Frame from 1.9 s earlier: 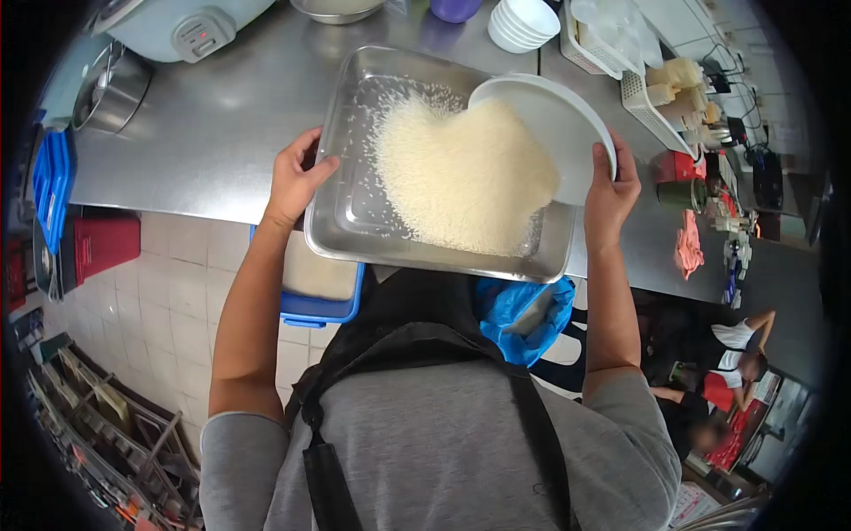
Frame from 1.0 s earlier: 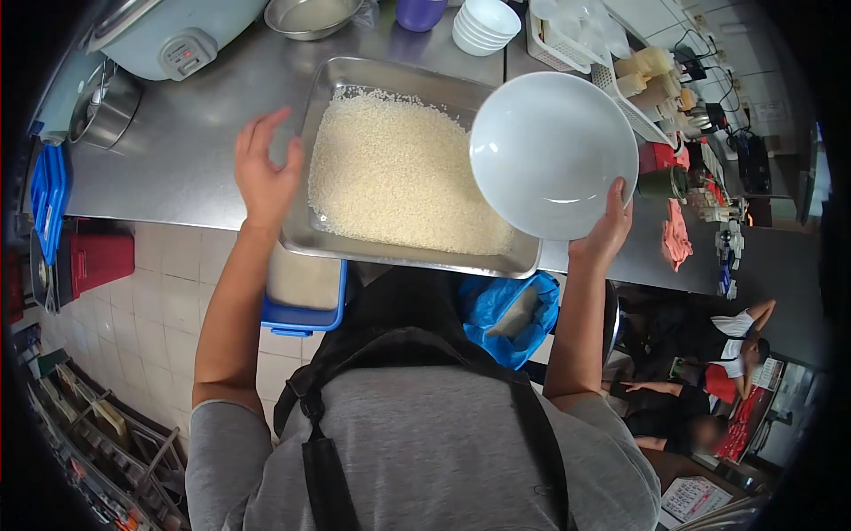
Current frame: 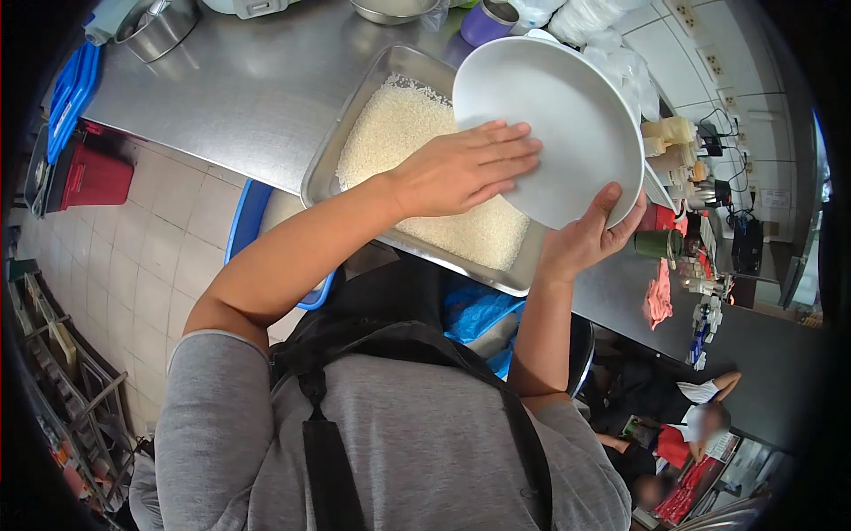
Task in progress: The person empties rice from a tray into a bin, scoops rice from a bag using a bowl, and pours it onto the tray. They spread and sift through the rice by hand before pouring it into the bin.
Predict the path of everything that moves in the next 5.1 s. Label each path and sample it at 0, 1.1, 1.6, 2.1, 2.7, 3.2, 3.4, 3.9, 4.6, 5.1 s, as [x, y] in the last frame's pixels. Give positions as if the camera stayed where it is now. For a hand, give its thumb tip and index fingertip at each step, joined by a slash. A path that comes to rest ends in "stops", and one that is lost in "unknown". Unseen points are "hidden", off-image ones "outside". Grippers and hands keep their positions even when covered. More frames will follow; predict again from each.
rectangular steel tray: [423, 166] [423, 166] [423, 166] [438, 171] [439, 173] [440, 174] [438, 174] [435, 172] [430, 167] [290, 227]
large white bowl: [548, 133] [588, 256] [599, 232] stops
left hand: [515, 179]/[532, 161] [507, 208]/[527, 189] [436, 173]/[443, 135] [472, 242]/[490, 222] [453, 250]/[490, 234] [464, 174]/[484, 159] [426, 190]/[443, 158] [486, 256]/[507, 232] [326, 127]/[323, 90] [194, 293]/[197, 282]
right hand: [618, 186]/[627, 171] [598, 290]/[592, 285] [575, 291]/[569, 287] [546, 234]/[535, 227] [556, 234]/[560, 218] [551, 236]/[560, 220] [550, 236]/[558, 222] [551, 234]/[556, 222] [534, 237]/[546, 218] [401, 265]/[414, 224]

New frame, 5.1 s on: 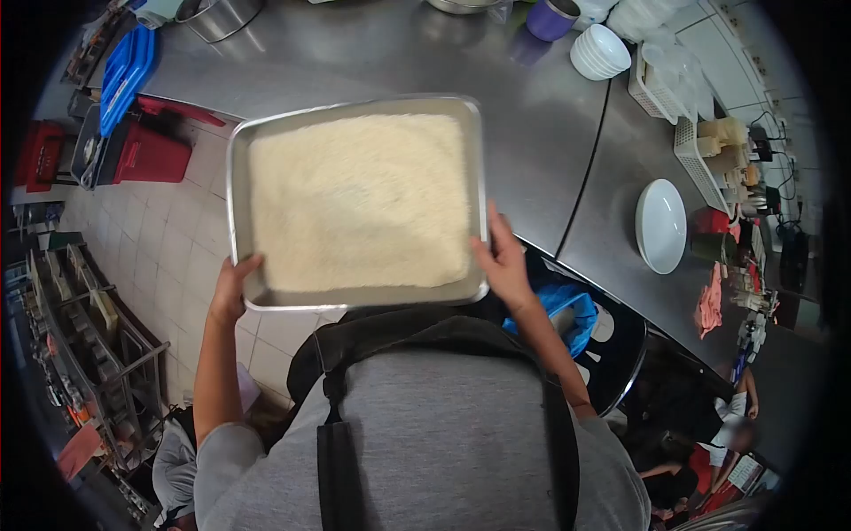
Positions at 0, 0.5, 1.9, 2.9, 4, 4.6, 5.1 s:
rectangular steel tray: [359, 203] [253, 260] [304, 229] [239, 215] [489, 131] stops
blue woven rice bag: [564, 316] [564, 316] [564, 316] [551, 357] [559, 337] [560, 339] [552, 335]
left hand: [258, 257]/[261, 248] [204, 346]/[201, 341] [236, 287]/[237, 263] [184, 333]/[187, 314] [381, 51]/[387, 27] [523, 342]/[525, 290] [640, 299]/[632, 266]
right hand: [473, 241]/[488, 202] [456, 259]/[452, 228] [482, 263]/[472, 246] [521, 387]/[532, 377] [554, 325]/[547, 333] [557, 347]/[578, 357] [560, 354]/[574, 350]

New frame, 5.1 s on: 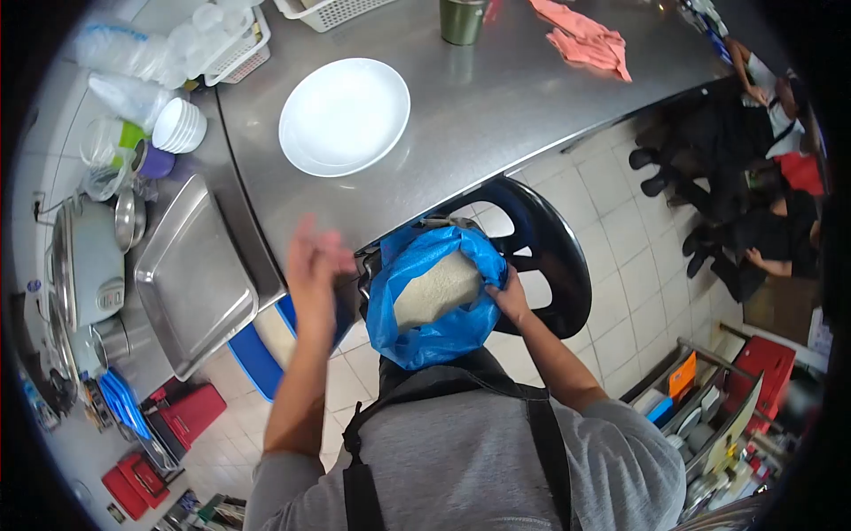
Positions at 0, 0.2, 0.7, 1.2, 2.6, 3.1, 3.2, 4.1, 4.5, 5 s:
large white bowl: [344, 117] [347, 105] [369, 27] stops
blue woven rice bag: [435, 295] [435, 294] [431, 292] [434, 306] [131, 401] [143, 210] [165, 212] [213, 190] [245, 169] [158, 190]
left hand: [335, 245]/[314, 220] [328, 138]/[330, 136] [401, 320]/[352, 310] [391, 336]/[383, 322] unknown
right hand: [487, 286]/[506, 261] [483, 288]/[505, 260] [472, 282]/[494, 262] [503, 302]/[499, 281] unknown

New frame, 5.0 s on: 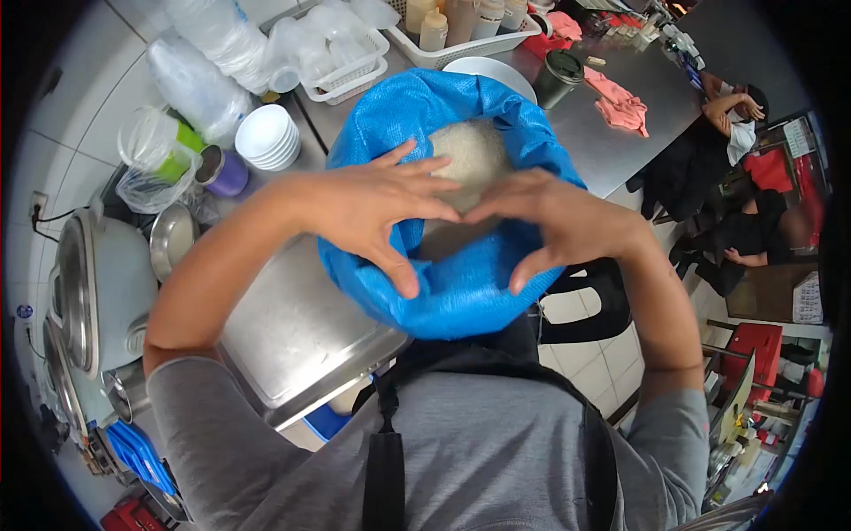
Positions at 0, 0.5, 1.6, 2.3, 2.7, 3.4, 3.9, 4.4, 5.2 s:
large white bowl: [492, 72] [492, 72] [502, 76] [435, 128] [436, 134] [440, 190] [404, 197] [365, 191] [228, 332]
blue woven rice bag: [452, 206] [463, 225] [469, 204] [476, 260] [478, 216] [461, 207] [469, 208] [468, 211] [443, 213]
left hand: [398, 291]/[458, 217] [355, 250]/[376, 236] [302, 331]/[293, 313] [377, 150]/[355, 102] [375, 149]/[443, 86] [398, 191]/[398, 161] [357, 215]/[351, 191] [311, 230]/[320, 214] [203, 380]/[200, 366]
right hand: [518, 281]/[481, 218] [528, 289]/[533, 287] [537, 95]/[518, 97] [576, 252]/[549, 193] [586, 278]/[583, 265] [521, 293]/[578, 230] [513, 317]/[579, 255] [521, 318]/[591, 255] [541, 289]/[589, 225]

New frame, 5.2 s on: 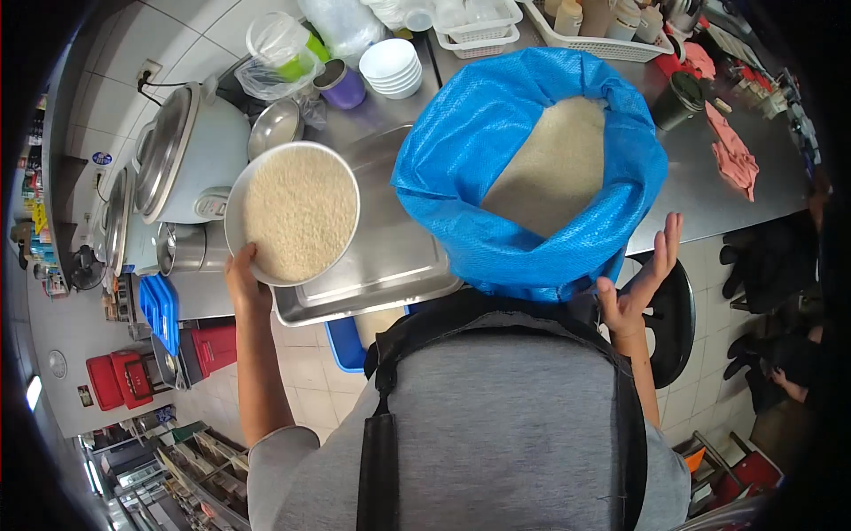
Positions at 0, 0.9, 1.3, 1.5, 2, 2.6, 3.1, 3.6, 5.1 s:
large white bowl: [293, 214] [232, 225] [328, 90] [567, 130] [571, 67] stops
blue woven rice bag: [532, 173] [532, 173] [537, 177] [535, 182] [546, 175] [566, 112] [567, 98] stops
left hand: [249, 245]/[254, 234] [193, 258]/[174, 240] [235, 138]/[213, 116] [498, 148]/[527, 100] [470, 262]/[413, 167] [552, 172]/[473, 99] [355, 201]/[335, 174] [389, 219]/[382, 190] [321, 226]/[304, 203]
right hand: [596, 278]/[662, 229] [594, 271]/[652, 225] [558, 254]/[573, 209] [578, 267]/[593, 229] [566, 280]/[605, 264] [593, 197]/[636, 154] [604, 195]/[641, 165] [599, 208]/[632, 179] [603, 215]/[632, 182]

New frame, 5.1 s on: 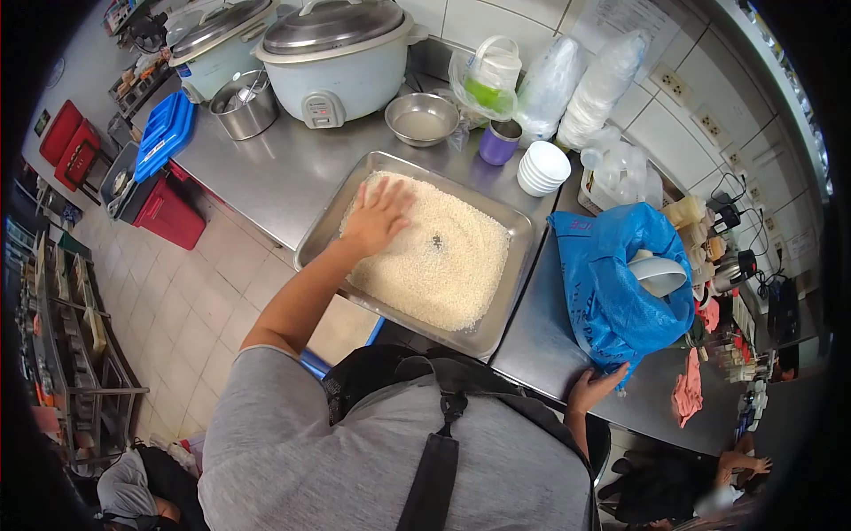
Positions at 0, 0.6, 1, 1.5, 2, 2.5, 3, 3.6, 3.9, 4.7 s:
left hand: [407, 224]/[411, 194] [437, 237]/[445, 212] [446, 227]/[434, 200] [482, 285]/[494, 265] [390, 286]/[389, 250] [487, 310]/[501, 294] [381, 257]/[390, 235] [480, 313]/[493, 291] [418, 284]/[430, 280] [445, 274]/[450, 262]

